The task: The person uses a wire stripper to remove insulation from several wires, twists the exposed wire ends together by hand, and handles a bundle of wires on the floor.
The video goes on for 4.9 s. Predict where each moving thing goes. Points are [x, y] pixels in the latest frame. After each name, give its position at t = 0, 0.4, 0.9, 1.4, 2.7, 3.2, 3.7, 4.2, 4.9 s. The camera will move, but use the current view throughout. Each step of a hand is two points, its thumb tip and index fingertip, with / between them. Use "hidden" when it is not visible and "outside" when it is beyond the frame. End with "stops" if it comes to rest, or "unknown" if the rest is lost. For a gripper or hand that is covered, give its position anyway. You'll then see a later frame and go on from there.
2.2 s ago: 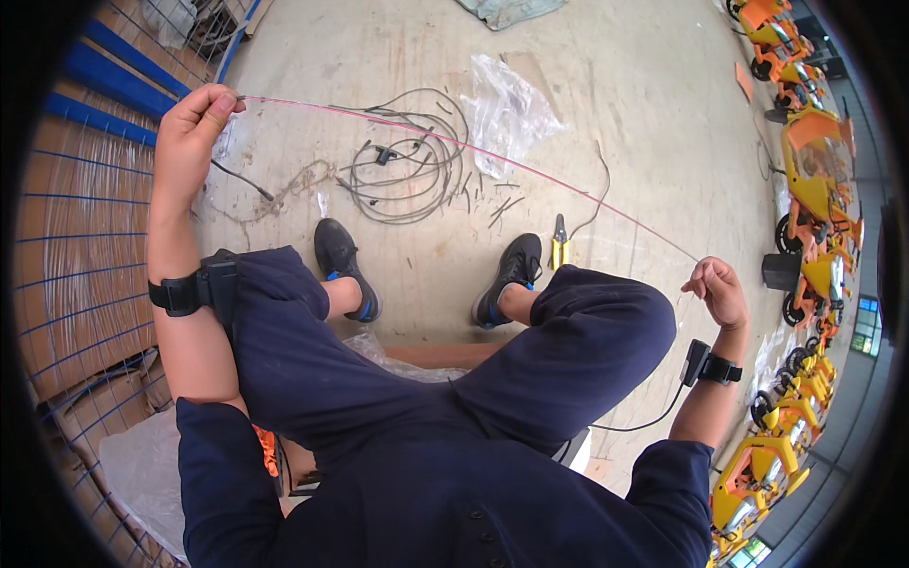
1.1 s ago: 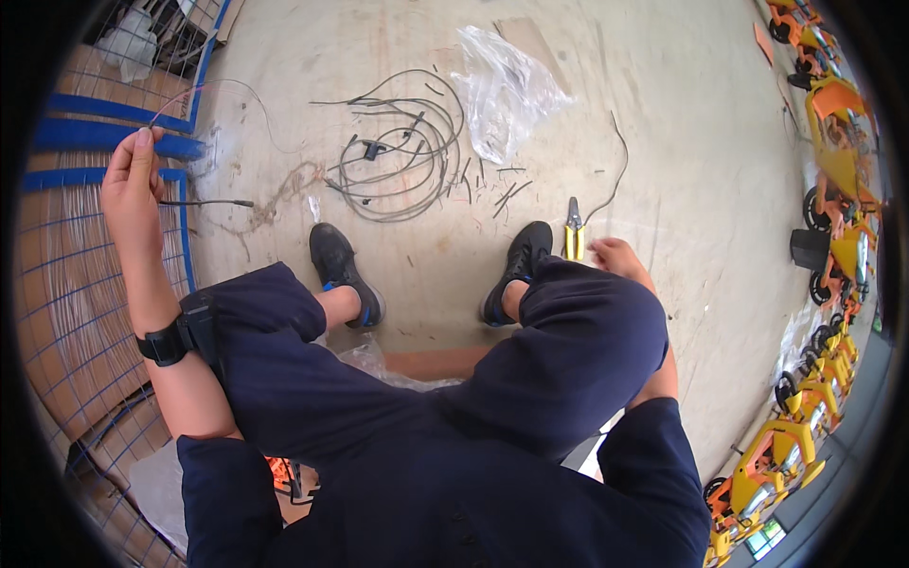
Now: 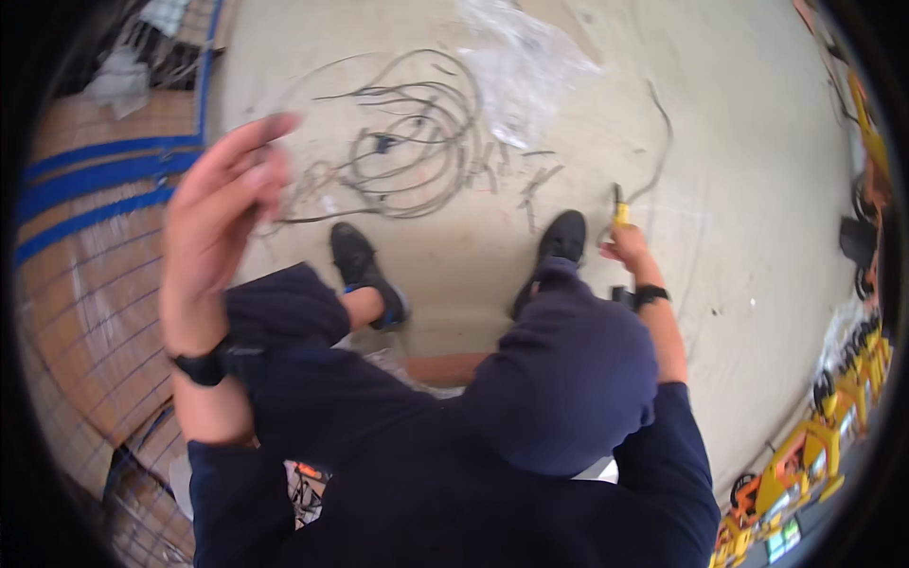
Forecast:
yellow-handled wire stripper: [621, 212] [859, 235] [217, 315] [529, 66] [299, 320] [295, 321] [304, 313] stops
dark gray cable with plug and red inner wire: [267, 145] [281, 165] [336, 232] [342, 221] [268, 209] [280, 220] [284, 220] [271, 220] [283, 220]
left hand: [261, 163]/[284, 118] [250, 132]/[298, 89] [326, 254]/[359, 191] [304, 261]/[345, 252] [254, 241]/[295, 236] [265, 248]/[302, 238] [273, 248]/[310, 245] [260, 251]/[298, 241] [273, 248]/[309, 242]
right hand: [604, 229]/[606, 229] [815, 286]/[804, 169] [337, 232]/[344, 146] [468, 108]/[479, 52] [374, 311]/[394, 305] [370, 314]/[390, 299] [375, 309]/[408, 306] stops

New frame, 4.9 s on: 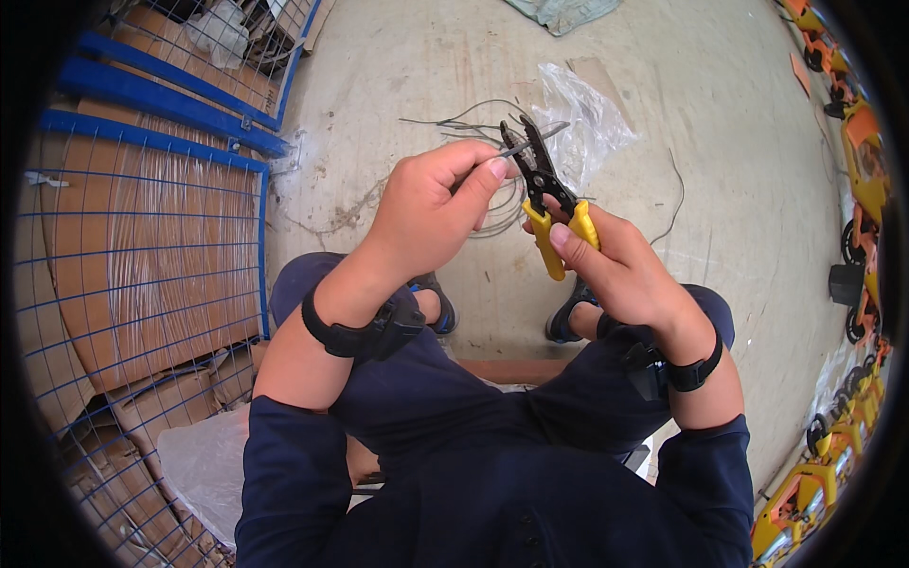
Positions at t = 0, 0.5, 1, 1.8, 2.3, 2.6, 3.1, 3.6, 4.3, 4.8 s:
yellow-handled wire stripper: [548, 196] [546, 197] [553, 196] [576, 171] [550, 195] [549, 200] [554, 203] [542, 208] stops
dark gray cable with plug and red inner wire: [506, 153] [504, 158] [508, 159] [463, 175] [508, 159] [507, 164] [510, 166] [498, 166] [510, 165] [501, 160]
left hand: [499, 166]/[508, 178] [496, 171]/[503, 181] [500, 173]/[509, 181] [433, 118]/[480, 138] [503, 169]/[513, 170] [505, 173]/[513, 175] [505, 174]/[513, 178] [501, 177]/[495, 179] [512, 176]/[510, 183] [505, 175]/[507, 193]
right hand: [552, 230]/[553, 245] [550, 233]/[547, 209] [556, 237]/[552, 220] [572, 202]/[569, 206] [552, 228]/[551, 201] [546, 237]/[543, 223] [541, 234]/[553, 232] [535, 235]/[537, 208] [547, 242]/[548, 235] [543, 243]/[546, 236]

